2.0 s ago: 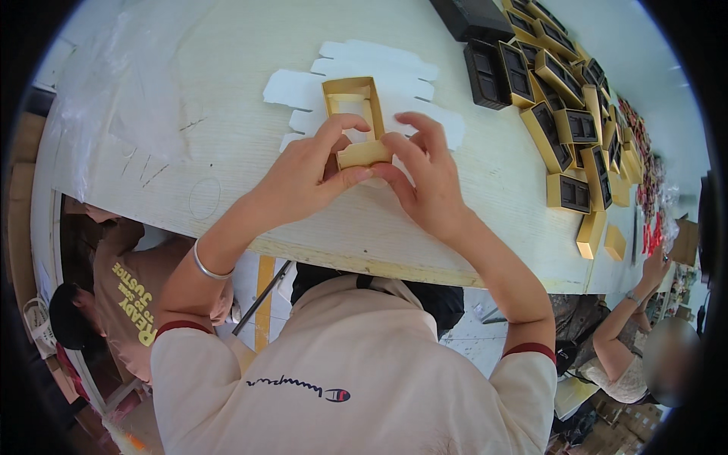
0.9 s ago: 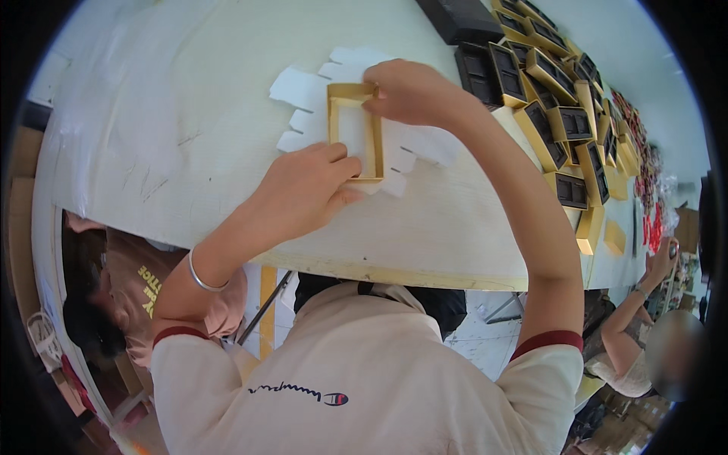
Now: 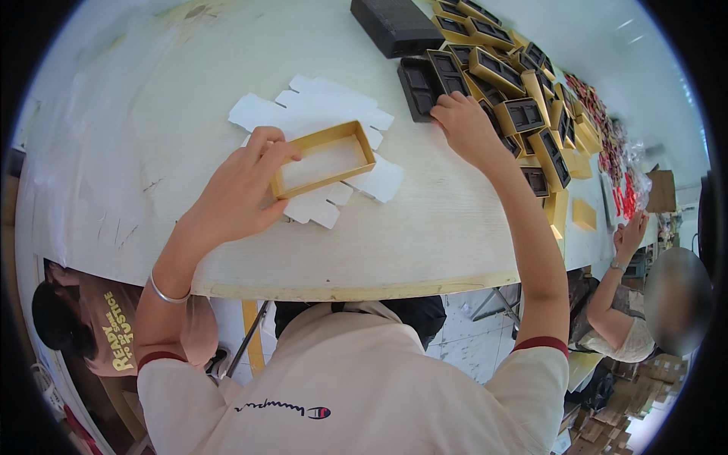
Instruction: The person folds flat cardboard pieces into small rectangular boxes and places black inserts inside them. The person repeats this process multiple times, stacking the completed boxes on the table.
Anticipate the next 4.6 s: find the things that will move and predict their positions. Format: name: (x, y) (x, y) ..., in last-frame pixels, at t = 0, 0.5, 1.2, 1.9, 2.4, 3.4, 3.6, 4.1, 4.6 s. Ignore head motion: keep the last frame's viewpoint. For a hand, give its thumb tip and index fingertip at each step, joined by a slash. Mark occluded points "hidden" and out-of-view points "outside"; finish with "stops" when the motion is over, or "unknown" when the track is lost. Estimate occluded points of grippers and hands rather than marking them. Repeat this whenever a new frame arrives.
gold and white cardboard box: (323, 159) (318, 163) (320, 173) (310, 163) (310, 165) (400, 127) (536, 78) (501, 59) (501, 59)
black plastic insert tray: (420, 86) (447, 65) (323, 161) (310, 157) (307, 159) (402, 119) (537, 71) hidden hidden
gold and white cardboard box: (317, 134) (317, 134) (317, 134) (317, 134) (317, 134) (310, 163) (302, 166) (303, 173) (297, 165)
left hand: (278, 204)/(290, 158) (283, 199)/(285, 136) (300, 195)/(313, 131) (313, 196)/(332, 134) (309, 189)/(324, 135) (285, 221)/(289, 143) (296, 238)/(305, 171) (290, 234)/(288, 197) (296, 205)/(296, 187)
right hand: (434, 126)/(436, 116) (446, 97)/(459, 105) (366, 181)/(351, 141) (365, 179)/(351, 169) (367, 182)/(344, 167) (432, 158)/(433, 124) (536, 92)/(548, 66) (360, 212)/(359, 194) (351, 191)/(341, 178)

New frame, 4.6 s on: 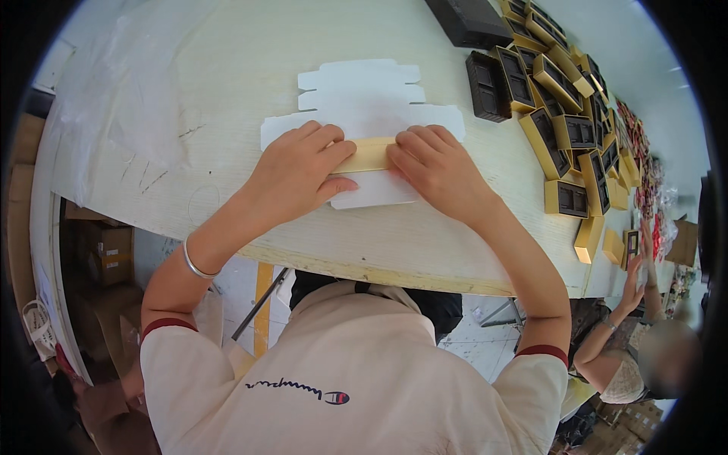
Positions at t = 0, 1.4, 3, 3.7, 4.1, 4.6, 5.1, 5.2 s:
gold and white cardboard box: (363, 131) (361, 156) (370, 121) (366, 139) (360, 139) (361, 128) stops
left hand: (344, 174)/(347, 156) (362, 144)/(367, 130) (325, 126)/(357, 76) (360, 186)/(365, 167) (356, 179)/(358, 172) (366, 158)/(363, 136) (359, 174)/(360, 160) (356, 174)/(358, 162)
right hand: (403, 171)/(396, 155) (438, 198)/(427, 185) (409, 146)/(398, 133) (374, 186)/(373, 158) (388, 232)/(371, 191) (380, 174)/(379, 154) (383, 185)/(375, 175) (381, 187)/(372, 174)

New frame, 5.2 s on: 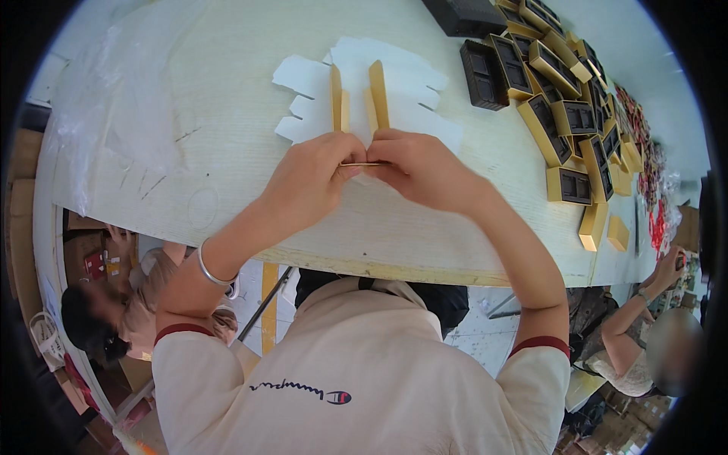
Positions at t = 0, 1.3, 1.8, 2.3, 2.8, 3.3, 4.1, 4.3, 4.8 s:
gold and white cardboard box: (359, 123) (356, 122) (359, 134) (357, 122) (358, 118) (370, 105) (387, 169) (395, 165) (395, 165)
black plastic insert tray: (483, 74) (483, 74) (483, 74) (483, 74) (483, 74) (483, 74) (484, 77) (494, 69) (537, 49)
left hand: (353, 169)/(355, 157) (355, 177)/(351, 171) (348, 187)/(349, 179) (352, 165)/(356, 121) (349, 170)/(348, 163) (341, 150)/(336, 127) (353, 204)/(366, 133) (381, 174)/(388, 101) (465, 26)/(469, 53)
right hand: (379, 181)/(369, 168) (378, 189)/(373, 168) (380, 206)/(378, 189) (380, 180)/(373, 160) (381, 176)/(371, 166) (436, 101)/(428, 79) (489, 91)/(490, 100) (505, 77)/(502, 81) (576, 90)/(569, 89)

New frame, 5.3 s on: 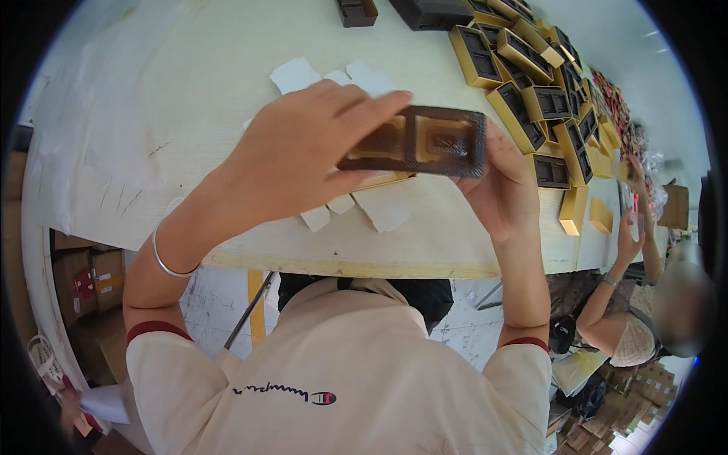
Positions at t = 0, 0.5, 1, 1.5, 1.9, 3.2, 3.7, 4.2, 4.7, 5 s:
gold and white cardboard box: (366, 173) (366, 173) (348, 164) (348, 158) (344, 155) (450, 87) hidden hidden hidden hidden
black plastic insert tray: (409, 140) (388, 157) (346, 155) (347, 152) (344, 150) (456, 76) hidden hidden hidden hidden
gold and white cardboard box: (341, 148) (341, 148) (341, 148) (341, 148) (341, 148) (341, 148) (320, 149) (322, 154) (324, 144) (322, 141)
left hand: (360, 177)/(405, 100) (328, 212)/(331, 125) (313, 192)/(344, 121) (347, 197)/(359, 119) (365, 197)/(364, 122) (302, 168)/(305, 116) (296, 239)/(302, 161) (299, 230)/(302, 187) (314, 174)/(313, 157) (314, 178)/(316, 163)
right hand: (500, 125)/(468, 107) (424, 174)/(407, 125) (389, 189)/(372, 132) (408, 175)/(383, 156) (406, 177)/(391, 157) (485, 132)/(485, 99) (349, 238)/(349, 185) (364, 230)/(357, 196) (368, 176)/(360, 155) (366, 181)/(359, 166)

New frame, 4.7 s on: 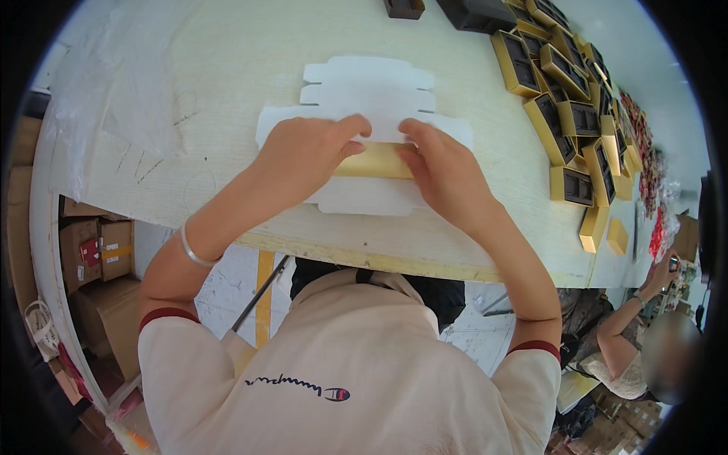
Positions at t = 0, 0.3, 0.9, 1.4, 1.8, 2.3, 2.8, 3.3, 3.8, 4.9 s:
gold and white cardboard box: (365, 131) (364, 127) (371, 104) (353, 144) (349, 160) (343, 157) (344, 141) (345, 179) (359, 182) (364, 168)
left hand: (350, 161)/(350, 144) (349, 165)/(353, 149) (352, 112)/(340, 95) (336, 121)/(338, 111) (358, 129)/(359, 93) (342, 168)/(344, 160) (328, 114)/(327, 86) (320, 139)/(362, 112) (335, 223)/(346, 192) (380, 188)/(375, 161)
right hand: (404, 169)/(400, 147) (401, 174)/(396, 158) (378, 121)/(390, 125) (401, 232)/(400, 197) (393, 170)/(397, 163) (380, 176)/(391, 156) (389, 155)/(394, 153) (398, 181)/(387, 171) (382, 212)/(384, 201) (373, 196)/(374, 165)

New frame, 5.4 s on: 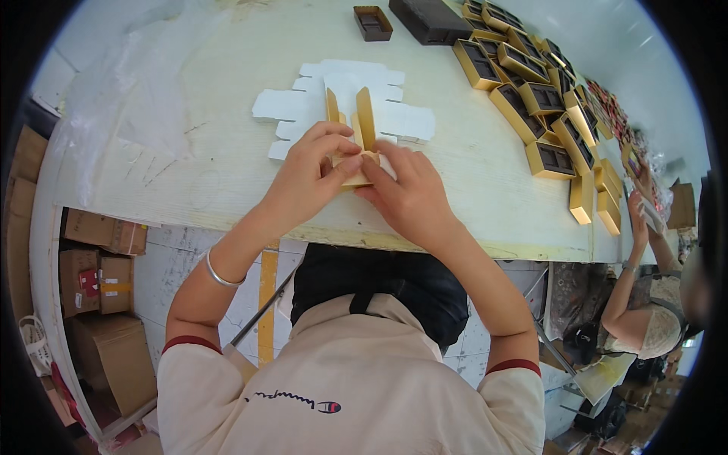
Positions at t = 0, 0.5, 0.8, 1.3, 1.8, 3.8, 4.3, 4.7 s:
gold and white cardboard box: (351, 139) (359, 149) (384, 102) (355, 150) (349, 138) (355, 132) (357, 153) (356, 166)
black plastic insert tray: (372, 23) (372, 23) (372, 23) (372, 23) (372, 23) (373, 21) (394, 71) (392, 136)
left hand: (358, 164)/(353, 157) (340, 185)/(342, 176) (312, 136)/(338, 99) (340, 197)/(332, 173) (350, 186)/(348, 177) (340, 174)/(343, 120) (337, 189)/(335, 122) (340, 202)/(344, 121)
right hand: (366, 183)/(369, 170) (381, 185)/(372, 165) (399, 153)/(408, 148) (400, 183)/(379, 166) (372, 188)/(364, 163) (379, 48)/(380, 36) (460, 53)/(436, 62) (466, 120)/(451, 139)

